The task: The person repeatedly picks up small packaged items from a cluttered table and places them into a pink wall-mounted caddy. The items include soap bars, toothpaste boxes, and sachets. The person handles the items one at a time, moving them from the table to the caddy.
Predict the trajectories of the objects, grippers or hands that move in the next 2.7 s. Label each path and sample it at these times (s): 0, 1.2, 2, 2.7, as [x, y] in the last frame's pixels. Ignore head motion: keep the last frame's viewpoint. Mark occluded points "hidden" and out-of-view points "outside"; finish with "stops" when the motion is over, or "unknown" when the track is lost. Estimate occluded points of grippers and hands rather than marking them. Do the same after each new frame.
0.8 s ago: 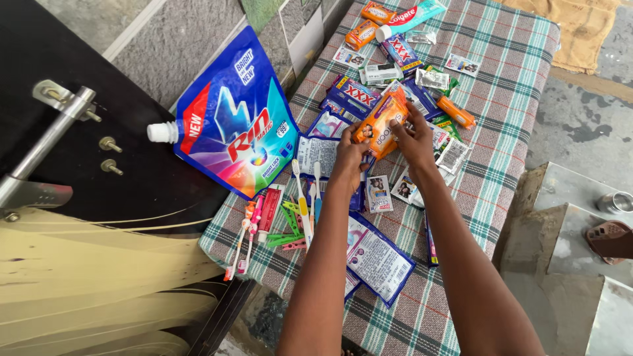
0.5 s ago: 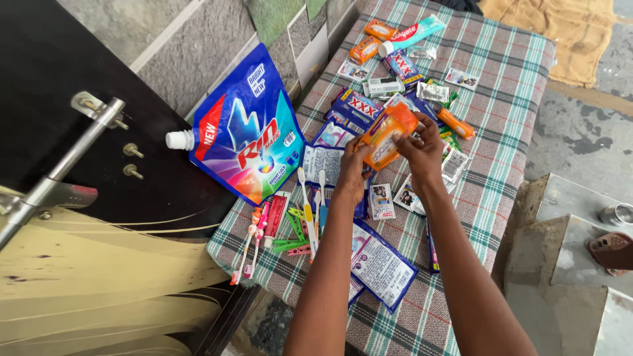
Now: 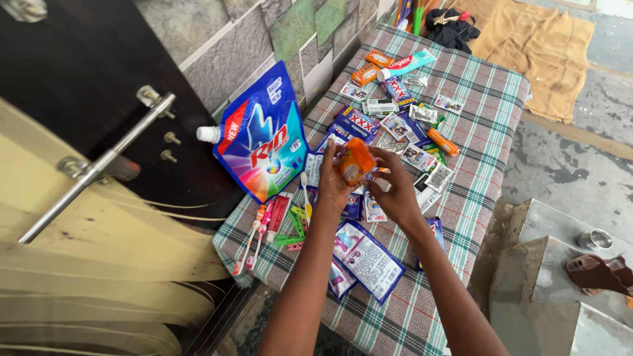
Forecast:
orange wrapped soap bar: [355, 162] outside hidden hidden

